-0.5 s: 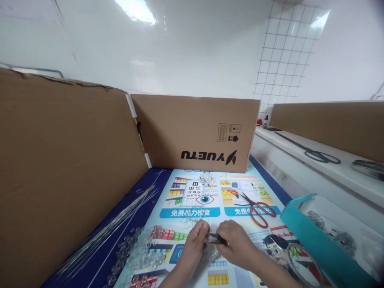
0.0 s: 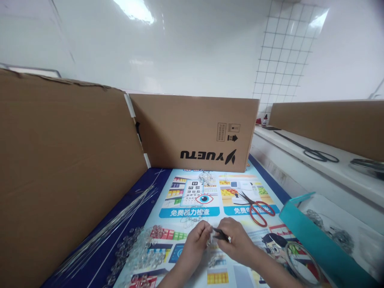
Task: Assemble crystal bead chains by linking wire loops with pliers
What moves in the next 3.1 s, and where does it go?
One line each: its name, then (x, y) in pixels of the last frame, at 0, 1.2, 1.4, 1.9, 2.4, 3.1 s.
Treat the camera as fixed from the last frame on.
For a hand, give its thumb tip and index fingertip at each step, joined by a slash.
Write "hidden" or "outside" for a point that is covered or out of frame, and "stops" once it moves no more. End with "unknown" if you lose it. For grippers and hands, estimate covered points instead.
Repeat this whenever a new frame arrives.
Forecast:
yellow-handled needle-nose pliers: (223, 235) (231, 214) (227, 217) (221, 237) stops
crystal bead chain with wire links: (212, 253) (215, 250) (215, 248) (208, 244) stops
left hand: (211, 227)/(210, 237) (212, 232)/(210, 238) (209, 229)/(207, 235) (206, 223)/(205, 230) stops
right hand: (219, 239)/(224, 242) (225, 214)/(223, 221) (222, 219)/(222, 223) (216, 241)/(225, 242) (218, 240)/(227, 240) (220, 239)/(227, 239)

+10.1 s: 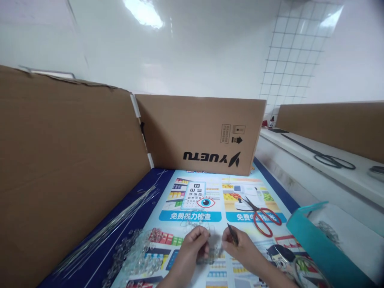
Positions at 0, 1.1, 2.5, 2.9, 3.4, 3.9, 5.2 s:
crystal bead chain with wire links: (214, 252) (218, 252) (218, 255) (216, 258) (215, 258) (218, 260) (222, 270)
left hand: (208, 230)/(208, 239) (212, 233)/(212, 243) (209, 231)/(210, 237) (208, 231)/(209, 238) (209, 232)/(210, 239) (213, 235)/(211, 243) (216, 236)/(215, 245)

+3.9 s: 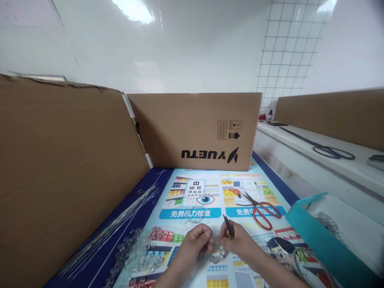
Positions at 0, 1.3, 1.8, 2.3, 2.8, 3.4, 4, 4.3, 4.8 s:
yellow-handled needle-nose pliers: (230, 228) (231, 226) (238, 218) (235, 220) (232, 226) (229, 230) (228, 231) (229, 231) (231, 227)
crystal bead chain with wire links: (218, 254) (222, 264) (227, 251) (224, 256) (226, 261) (223, 264) stops
left hand: (211, 231)/(211, 238) (214, 232)/(214, 241) (221, 251)/(216, 249) (216, 237)/(210, 239) (214, 234)/(213, 241) (217, 238)/(213, 244) (215, 239)/(215, 245) (218, 237)/(214, 244) (217, 240)/(213, 247)
right hand: (221, 243)/(222, 236) (221, 238)/(224, 238) (226, 227)/(229, 229) (225, 231)/(228, 232) (223, 238)/(225, 237) (220, 246)/(221, 246) (219, 254)/(220, 246) (219, 251)/(221, 245) (220, 245)/(224, 242)

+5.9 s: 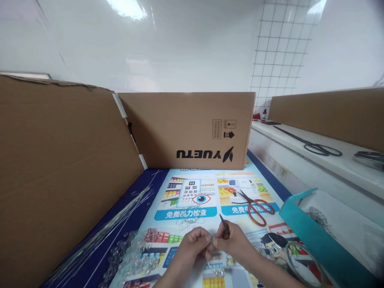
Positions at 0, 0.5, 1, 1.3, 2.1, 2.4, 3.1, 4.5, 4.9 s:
yellow-handled needle-nose pliers: (226, 227) (225, 231) (224, 230) (222, 231) (217, 248) (217, 249) (216, 249) (212, 250) (221, 237)
crystal bead chain with wire links: (219, 267) (218, 264) (216, 263) (216, 257) (206, 242) (207, 242) (207, 241) (206, 241) (207, 244)
left hand: (211, 235)/(208, 242) (212, 235)/(208, 242) (212, 232)/(208, 241) (211, 231)/(207, 239) (206, 225)/(204, 231) (206, 226)/(204, 233) (205, 228)/(204, 234) (206, 227)/(204, 237) (206, 227)/(204, 237)
right hand: (217, 243)/(220, 237) (220, 245)/(220, 239) (219, 245)/(220, 238) (219, 241)/(220, 239) (211, 246)/(215, 272) (209, 247)/(214, 275) (209, 246)/(214, 274) (202, 253)/(208, 270) (215, 234)/(212, 253)

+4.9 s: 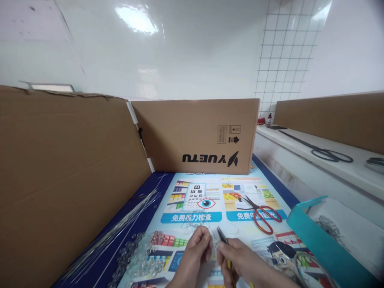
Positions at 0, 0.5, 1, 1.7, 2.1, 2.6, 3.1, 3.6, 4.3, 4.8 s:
crystal bead chain with wire links: (212, 249) (212, 250) (218, 255) stops
left hand: (211, 231)/(209, 242) (208, 230)/(207, 241) (215, 236)/(213, 246) (216, 238)/(220, 244) (218, 245)/(217, 247) (217, 243)/(216, 251) (216, 242)/(215, 250) (216, 244)/(215, 248) stops
right hand: (220, 240)/(217, 259) (222, 250)/(228, 249) (234, 253)/(230, 251) (226, 251)/(233, 255) (229, 246)/(234, 252) (227, 248)/(232, 253) (229, 248)/(230, 250) (232, 246)/(231, 249) stops

